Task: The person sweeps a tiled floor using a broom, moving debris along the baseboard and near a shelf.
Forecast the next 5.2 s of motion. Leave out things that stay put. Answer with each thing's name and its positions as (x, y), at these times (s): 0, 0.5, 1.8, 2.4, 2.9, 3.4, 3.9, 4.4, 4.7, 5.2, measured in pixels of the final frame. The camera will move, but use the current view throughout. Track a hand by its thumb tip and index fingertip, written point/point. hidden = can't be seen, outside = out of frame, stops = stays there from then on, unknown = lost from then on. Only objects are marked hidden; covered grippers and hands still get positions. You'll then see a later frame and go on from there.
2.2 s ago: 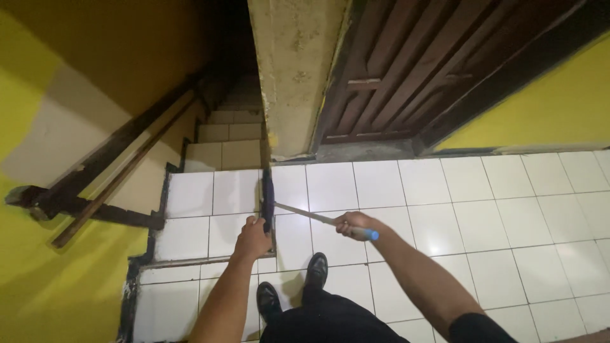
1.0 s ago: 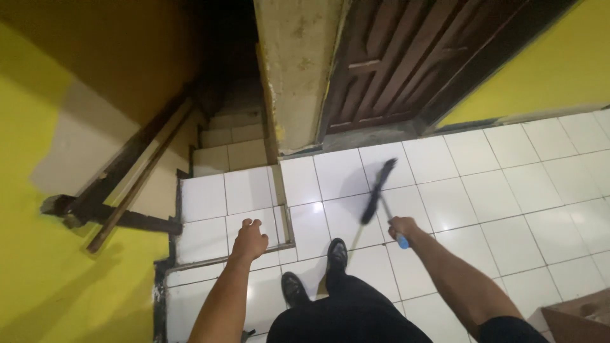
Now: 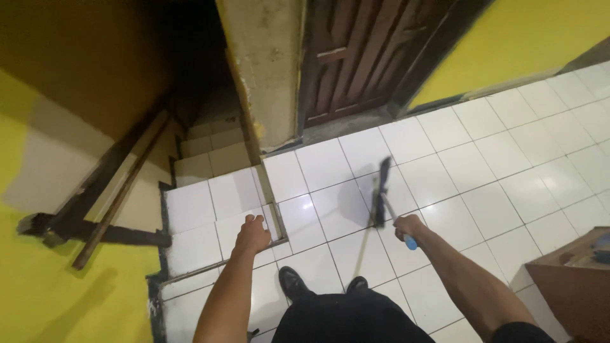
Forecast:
broom with black bristles and blue-tipped handle: (389, 207) (344, 242) (414, 222) (414, 254) outside (434, 286) (327, 265) (402, 269) (339, 296) (460, 295)
left hand: (266, 233)/(261, 219) (293, 231)/(288, 216) (321, 222)/(318, 208) (329, 224)/(328, 211) (343, 235)/(346, 221) (339, 243)/(340, 228) (296, 261)/(296, 243) (292, 268)/(293, 251) (316, 270)/(316, 252) (353, 292)/(351, 273)
right hand: (389, 229)/(393, 234) (378, 256)/(376, 261) (415, 243)/(416, 250) (412, 274)/(409, 278) (440, 319)/(439, 322) (434, 307)/(434, 311) (353, 300)/(348, 296) (399, 316)/(399, 316) (369, 327)/(365, 321) (448, 334)/(448, 342)

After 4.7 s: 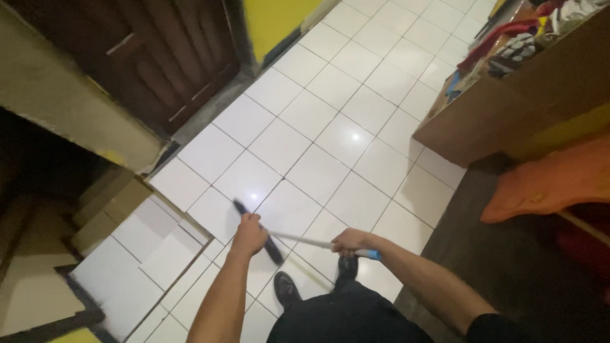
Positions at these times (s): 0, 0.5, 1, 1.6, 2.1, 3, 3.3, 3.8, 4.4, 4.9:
broom with black bristles and blue-tipped handle: (301, 239) (389, 177) (381, 215) (441, 243) (401, 199) (395, 187) (344, 240) (372, 206) (355, 286) (328, 293)
left hand: (262, 230)/(256, 216) (301, 227)/(294, 214) (333, 216)/(326, 203) (343, 214)/(337, 201) (338, 210)/(334, 197) (325, 232)/(317, 219) (313, 268)/(301, 255) (321, 336)/(305, 325) outside outside
right hand: (336, 246)/(332, 245) (396, 212)/(400, 217) (397, 235)/(399, 237) (418, 239)/(416, 238) (409, 212)/(407, 214) (402, 213)/(402, 212) (376, 255)/(367, 252) (383, 218)/(387, 224) (394, 280)/(387, 278) (372, 296)/(367, 295)

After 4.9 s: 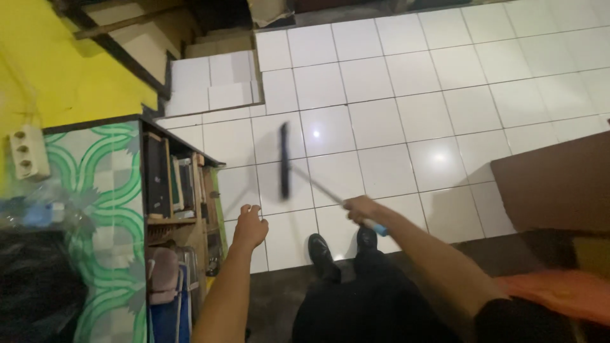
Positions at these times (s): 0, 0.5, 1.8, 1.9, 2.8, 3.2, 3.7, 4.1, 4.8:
broom with black bristles and blue-tipped handle: (318, 187) (323, 195) (371, 175) (345, 183) (374, 175) (353, 209) (375, 179) (403, 178) (340, 218)
left hand: (262, 222)/(257, 209) (243, 242)/(236, 229) (271, 215)/(261, 203) (275, 212)/(266, 200) (288, 213)/(279, 200) (294, 210)/(285, 197) (299, 210)/(290, 197) (289, 216)/(280, 205) (276, 224)/(266, 213)
right hand: (348, 215)/(345, 213) (348, 218)/(343, 211) (398, 204)/(383, 192) (376, 206)/(372, 202) (402, 194)/(400, 197) (391, 224)/(382, 219) (412, 198)/(405, 199) (430, 216)/(420, 208) (383, 231)/(375, 227)

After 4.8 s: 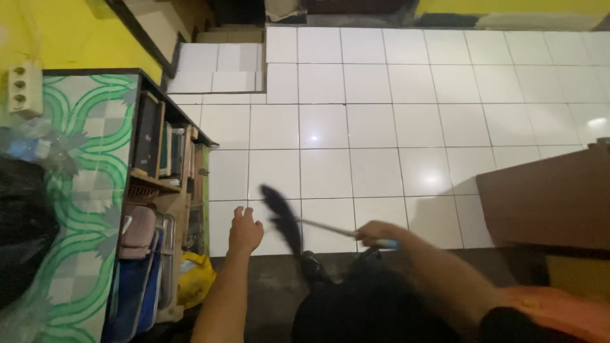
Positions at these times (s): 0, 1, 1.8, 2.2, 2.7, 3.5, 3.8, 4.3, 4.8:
broom with black bristles and blue-tipped handle: (324, 226) (391, 208) (410, 210) (397, 198) (438, 194) (473, 211) (466, 245) (473, 199) (428, 230)
left hand: (258, 222)/(250, 210) (281, 219)/(274, 205) (323, 217)/(314, 204) (333, 213)/(325, 199) (348, 210)/(342, 196) (373, 207)/(370, 192) (395, 200)/(394, 186) (395, 184)/(395, 172) (388, 162)/(389, 151)
right hand: (364, 243)/(357, 239) (428, 242)/(415, 232) (444, 244)/(432, 235) (421, 222)/(421, 224) (453, 221)/(451, 219) (476, 233)/(475, 234) (468, 249)/(467, 247) (472, 222)/(470, 225) (445, 212)/(446, 215)

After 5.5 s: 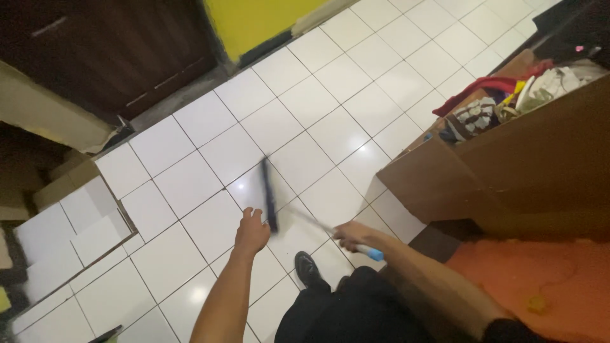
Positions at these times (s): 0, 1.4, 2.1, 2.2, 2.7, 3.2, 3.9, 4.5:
broom with black bristles and blue-tipped handle: (310, 220) (344, 128) (305, 139) (305, 141) (346, 94) (274, 142) (279, 96) (315, 61)
left hand: (264, 226)/(258, 212) (280, 162)/(269, 155) (278, 149)/(267, 141) (275, 147)/(264, 139) (261, 139)/(250, 132) (238, 131)/(229, 124) (214, 114)/(205, 109) (219, 72)/(212, 75)
right hand: (333, 233)/(332, 237) (366, 134)/(364, 135) (331, 135)/(332, 139) (329, 138)/(328, 142) (353, 106)/(353, 110) (300, 136)/(298, 140) (302, 98)/(300, 99) (327, 61)/(327, 66)

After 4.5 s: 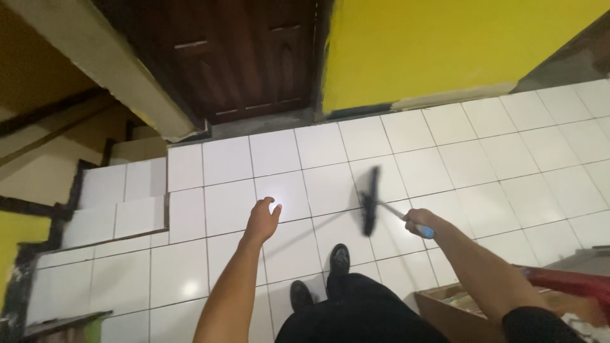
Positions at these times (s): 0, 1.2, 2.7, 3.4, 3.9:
broom with black bristles and blue-tipped handle: (391, 210) (376, 196) (301, 148) (299, 138) (314, 136)
left hand: (279, 206)/(272, 200) (426, 180)/(430, 200) (257, 135)/(250, 124) (248, 136)/(242, 124) (242, 143)/(236, 132)
right hand: (404, 218)/(401, 222) (405, 204)/(404, 209) (325, 156)/(323, 159) (315, 145)/(316, 146) (316, 141)/(313, 142)

